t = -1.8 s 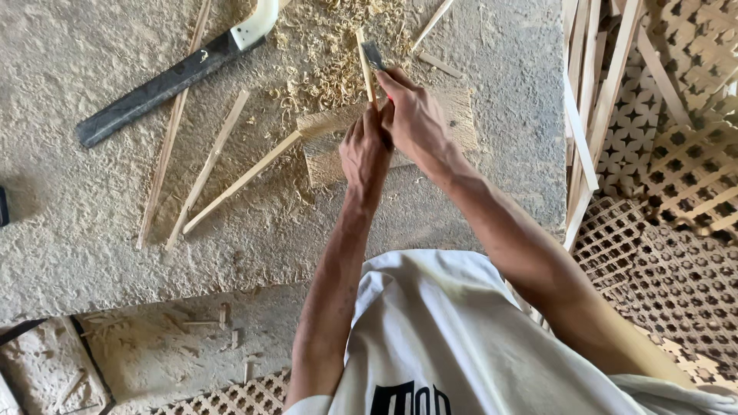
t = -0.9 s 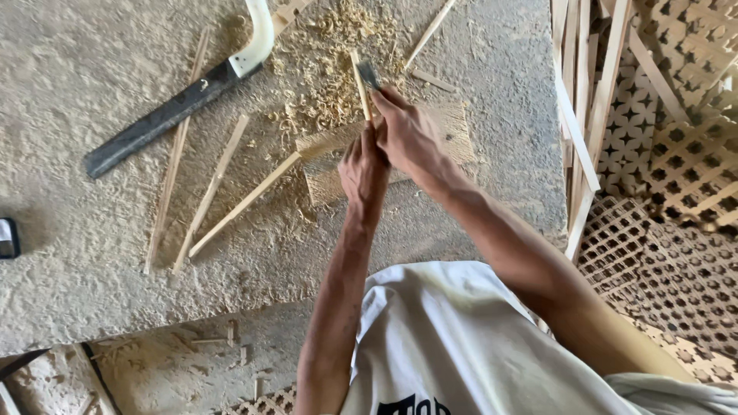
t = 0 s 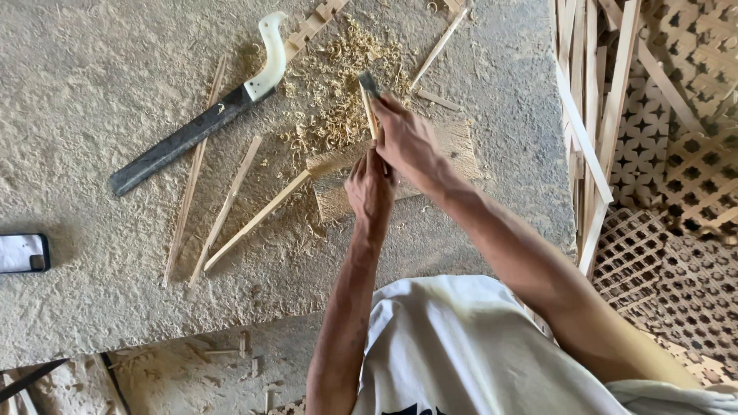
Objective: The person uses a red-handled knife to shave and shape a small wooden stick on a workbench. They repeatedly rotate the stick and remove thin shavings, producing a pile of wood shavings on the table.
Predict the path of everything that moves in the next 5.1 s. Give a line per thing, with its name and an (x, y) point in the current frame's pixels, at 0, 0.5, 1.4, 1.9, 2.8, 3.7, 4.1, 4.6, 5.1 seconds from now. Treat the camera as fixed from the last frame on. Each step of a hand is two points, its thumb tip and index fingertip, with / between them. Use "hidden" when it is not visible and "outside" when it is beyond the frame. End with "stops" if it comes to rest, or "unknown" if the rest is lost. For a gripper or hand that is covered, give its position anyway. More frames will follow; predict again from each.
red-handled knife: (379, 107) (413, 146) (450, 182) (424, 158) (400, 145) (398, 149) (397, 145) (398, 151) (405, 151)
left hand: (388, 161)/(381, 150) (390, 153)/(378, 152) (405, 157)/(385, 140) (405, 163)/(396, 147) (392, 158)/(392, 148) (395, 156)/(388, 159) (397, 155)/(388, 160) (396, 155)/(388, 160) (395, 153)/(385, 145)
right hand: (382, 126)/(373, 104) (419, 168)/(406, 141) (458, 209)/(455, 177) (433, 190)/(431, 157) (413, 169)/(401, 143) (408, 173)/(396, 144) (408, 170)/(396, 143) (409, 173)/(396, 148) (416, 173)/(401, 143)

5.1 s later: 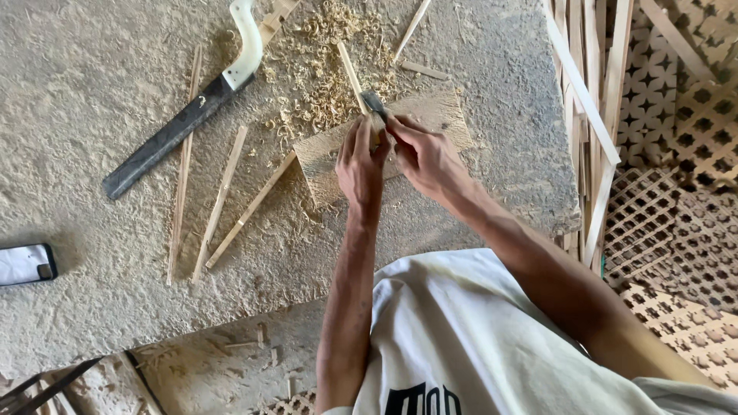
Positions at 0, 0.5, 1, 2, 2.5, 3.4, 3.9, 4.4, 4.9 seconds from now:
red-handled knife: (390, 126) (374, 120) (376, 124) (380, 127) (378, 125) (365, 102) (375, 117) (366, 106) (373, 111)
left hand: (382, 130)/(371, 123) (378, 134)/(372, 140) stops
right hand: (404, 148)/(385, 119) (389, 142)/(372, 114) (392, 151)/(374, 125) (393, 147)/(378, 120) (393, 150)/(375, 121) (373, 118)/(365, 94) (393, 143)/(373, 117) (381, 124)/(360, 101) (385, 134)/(368, 107)

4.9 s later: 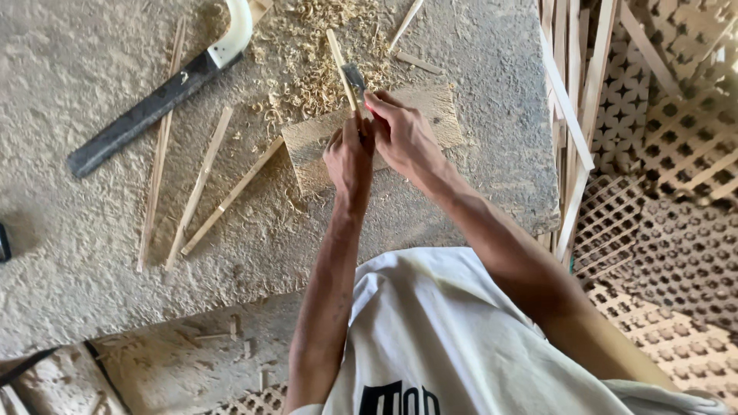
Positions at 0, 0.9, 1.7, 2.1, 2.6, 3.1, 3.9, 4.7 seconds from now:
red-handled knife: (368, 101) (369, 107) (373, 103) (364, 104) (357, 92) (386, 129) stops
right hand: (378, 125)/(363, 96) (383, 128)/(367, 103) (384, 126)/(365, 97) (379, 132)/(359, 99) (367, 115)/(349, 87) (401, 167)/(384, 125) (393, 149)/(379, 129) (390, 151)/(376, 132)

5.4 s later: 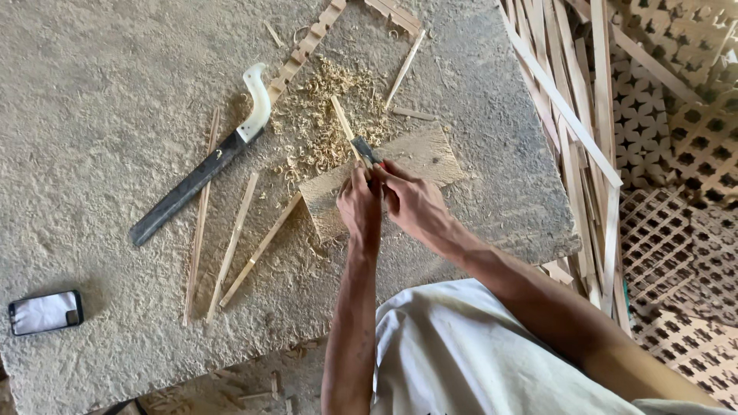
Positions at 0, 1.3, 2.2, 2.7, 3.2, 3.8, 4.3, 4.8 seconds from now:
red-handled knife: (377, 168) (375, 163) (372, 150) (366, 132) (369, 142) (386, 124) (468, 186) (426, 170)
left hand: (374, 170)/(371, 179) (376, 171)/(368, 175) (379, 175)/(372, 175) (382, 179)/(371, 175) (376, 172)/(374, 182) (382, 170)/(374, 171) (388, 174)/(367, 164) (394, 175)/(375, 165)
right hand: (388, 190)/(371, 169) (385, 189)/(369, 165) (382, 171)/(367, 151) (375, 152)/(362, 137) (381, 164)/(364, 146) (394, 143)/(381, 119) (481, 213)/(476, 183) (442, 195)/(433, 165)

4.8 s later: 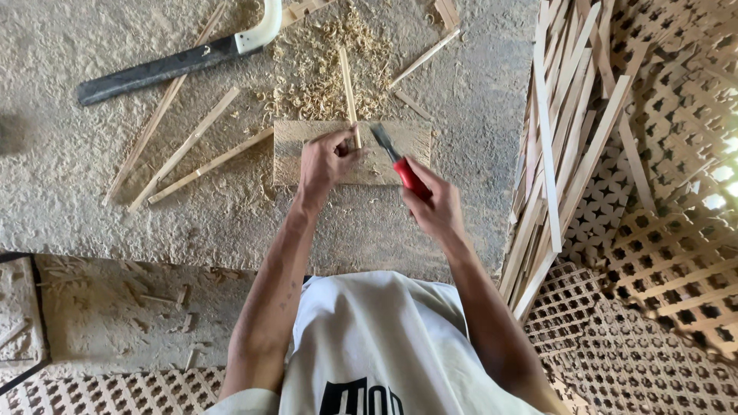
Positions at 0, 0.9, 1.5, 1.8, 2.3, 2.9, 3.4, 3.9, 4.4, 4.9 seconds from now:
red-handled knife: (399, 163) (371, 146) (367, 140) (367, 139) (367, 136) (359, 99) (355, 92) (367, 150) (364, 143) (356, 94)
right hand: (403, 192)/(407, 162) (377, 172)/(375, 148) (372, 164)/(369, 139) (374, 162)/(372, 136) (371, 158)/(370, 133) (363, 119)/(361, 95) (360, 113)/(357, 89) (373, 176)/(369, 147) (370, 169)/(367, 141) (362, 116)/(359, 94)

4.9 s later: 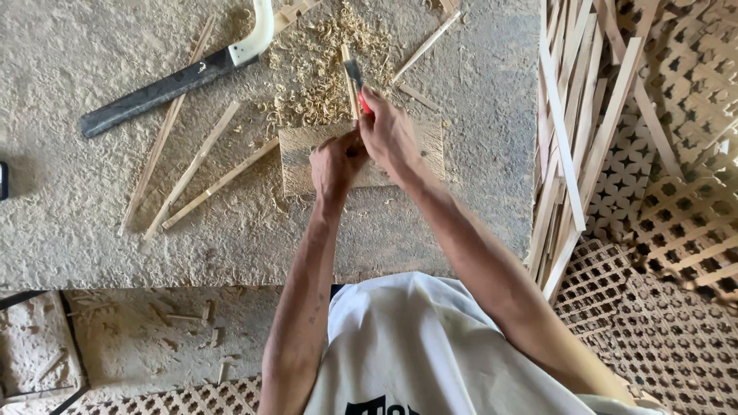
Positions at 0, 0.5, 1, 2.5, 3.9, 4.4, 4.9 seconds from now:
red-handled knife: (361, 96) (363, 111) (369, 121) (363, 84) (371, 105) (371, 113) (367, 79)
right hand: (369, 117)/(364, 95) (373, 132)/(366, 109) (376, 145)/(370, 120) (370, 108)/(365, 85) (381, 126)/(374, 105) (379, 135)/(375, 113) (366, 98)/(362, 74)

